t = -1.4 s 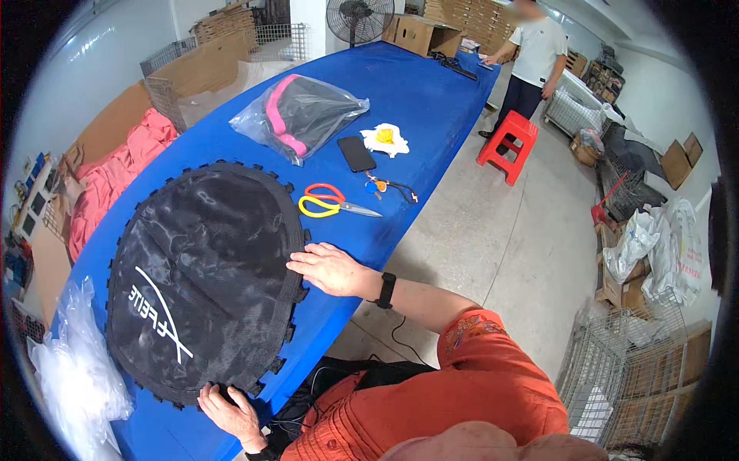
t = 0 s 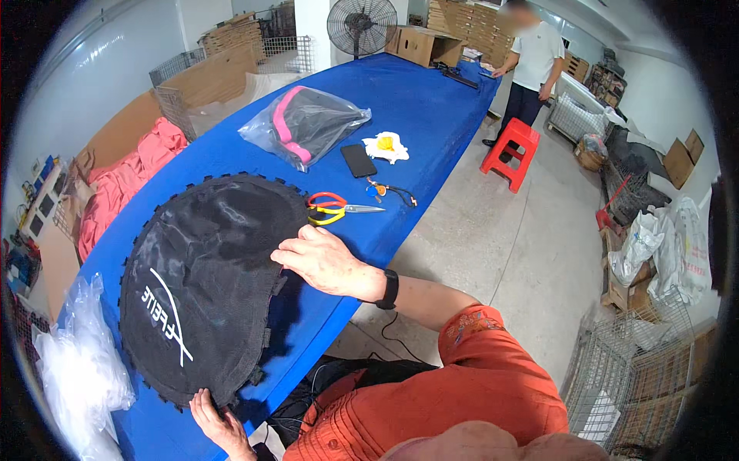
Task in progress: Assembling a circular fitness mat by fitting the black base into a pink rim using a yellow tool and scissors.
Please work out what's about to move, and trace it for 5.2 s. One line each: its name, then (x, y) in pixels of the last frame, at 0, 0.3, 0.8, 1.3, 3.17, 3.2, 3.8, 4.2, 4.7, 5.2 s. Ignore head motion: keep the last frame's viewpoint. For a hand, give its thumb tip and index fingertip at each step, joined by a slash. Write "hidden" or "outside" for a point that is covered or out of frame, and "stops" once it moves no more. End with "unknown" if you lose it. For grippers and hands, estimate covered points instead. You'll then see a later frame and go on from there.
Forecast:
black round mat with pink rim: (210, 286) (207, 291) (212, 307) (233, 335) (199, 288) (200, 294) (212, 309) (214, 302) (223, 300) (225, 300)
left hand: (220, 412)/(202, 391) (206, 425)/(187, 407) (203, 436)/(176, 422) (194, 449)/(182, 432) (116, 378)/(111, 385) (119, 385)/(115, 392) (151, 412)/(141, 406) (158, 398)/(144, 393) (159, 400)/(144, 394) (156, 404)/(143, 398)
right hand: (288, 268)/(278, 261) (284, 268)/(281, 258) (287, 261)/(278, 247) (331, 267)/(320, 254) (323, 222)/(323, 213) (322, 223)/(324, 213) (326, 229)/(334, 219) (328, 235)/(340, 224) (327, 239)/(342, 231) (322, 245)/(337, 238)

